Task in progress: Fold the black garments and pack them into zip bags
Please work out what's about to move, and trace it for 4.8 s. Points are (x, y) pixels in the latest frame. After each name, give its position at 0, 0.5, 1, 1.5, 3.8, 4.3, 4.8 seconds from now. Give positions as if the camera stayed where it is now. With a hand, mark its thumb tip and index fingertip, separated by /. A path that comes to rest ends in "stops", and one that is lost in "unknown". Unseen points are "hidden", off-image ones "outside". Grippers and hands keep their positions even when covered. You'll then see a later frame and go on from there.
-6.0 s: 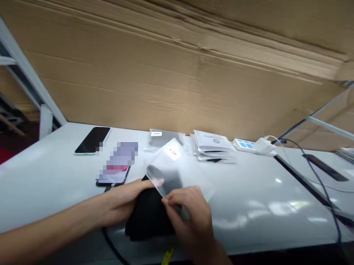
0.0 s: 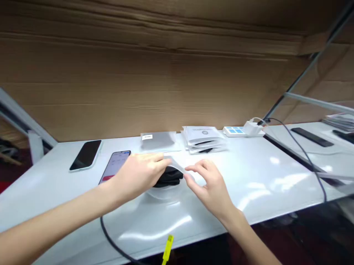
black garment: (167, 177) (162, 174) (160, 184) (168, 190) (158, 142) stops
frosted zip bag with white label: (166, 175) (157, 177) (158, 180) (167, 187) (160, 143) stops
left hand: (162, 164)/(168, 165) (169, 203)/(177, 187) (176, 202)/(173, 205) (165, 208)/(175, 189) unknown
right hand: (186, 174)/(183, 171) (180, 174)/(175, 178) (176, 189)/(172, 195) (185, 179)/(182, 184) unknown

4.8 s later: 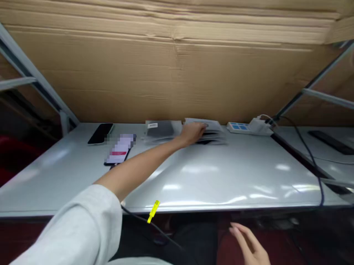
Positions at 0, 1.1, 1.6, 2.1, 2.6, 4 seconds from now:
black garment: hidden (184, 163) (170, 178) (176, 177) (179, 176) (153, 166)
frosted zip bag with printed logo: (205, 126) (185, 151) (175, 166) (178, 166) (180, 166) (175, 174)
left hand: (205, 135)/(204, 130) (176, 142)/(177, 140) (163, 180)/(163, 168) (165, 185)/(165, 171) (164, 184)/(166, 171) (160, 172)/(162, 172)
right hand: (232, 228)/(230, 226) (207, 181)/(208, 169) (177, 183)/(181, 169) (188, 175)/(187, 166) (192, 174)/(188, 166) (174, 172)/(174, 169)

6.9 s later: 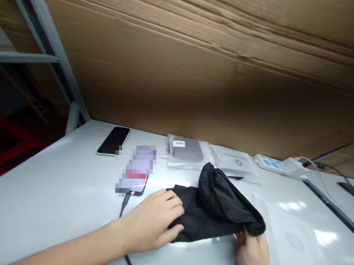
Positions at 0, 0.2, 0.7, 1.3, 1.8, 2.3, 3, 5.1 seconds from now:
black garment: (213, 206) (204, 204) (199, 205) (209, 208) (205, 208) (209, 208) (209, 208) (205, 241)
left hand: (181, 225)/(181, 222) (176, 211)/(175, 214) (170, 202)/(186, 188) (173, 203)/(186, 189) (173, 204)/(182, 198) (172, 203)/(181, 198) (173, 204)/(182, 198) (173, 184)/(168, 188)
right hand: (240, 220)/(234, 207) (248, 220)/(256, 210) (233, 210)/(224, 203) (271, 224)/(270, 218) (244, 213)/(244, 204) (297, 214)/(293, 210) (276, 210)/(273, 203) (277, 224)/(269, 225)

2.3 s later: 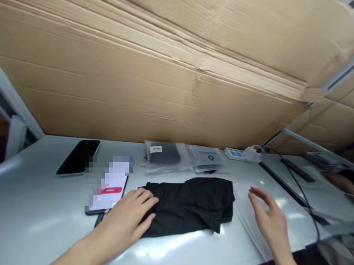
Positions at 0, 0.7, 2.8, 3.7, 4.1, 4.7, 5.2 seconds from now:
black garment: (185, 206) (185, 206) (182, 239) (175, 238) (178, 237) (185, 220) (178, 209)
left hand: (150, 212)/(159, 204) (151, 212)/(160, 204) (147, 192)/(143, 197) (116, 239)/(122, 226) outside (187, 254)/(196, 240) (197, 212)/(200, 205)
right hand: (251, 192)/(249, 190) (240, 193)/(239, 188) (237, 205)/(233, 207) (234, 216)/(230, 212) outside (250, 207)/(242, 201) (225, 203)/(226, 190)

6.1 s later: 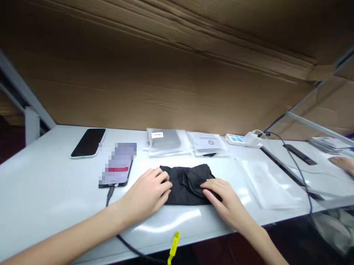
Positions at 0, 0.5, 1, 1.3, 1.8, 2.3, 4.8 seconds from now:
black garment: (186, 185) (185, 185) (168, 182) (170, 181) (171, 174) (159, 186) (158, 211)
frosted zip bag with printed logo: (268, 184) (268, 184) (268, 184) (268, 184) (268, 184) (268, 184) (181, 176)
left hand: (168, 187)/(170, 189) (160, 185)/(162, 183) (153, 174)/(147, 185) (162, 184)/(155, 186) (163, 177)/(163, 172) (160, 176)/(162, 171) (165, 186)/(174, 185)
right hand: (211, 187)/(205, 183) (207, 176)/(209, 165) (197, 171)/(198, 162) (177, 180)/(180, 167) (179, 174)/(184, 157) (242, 180)/(249, 170) (184, 218)/(176, 213)

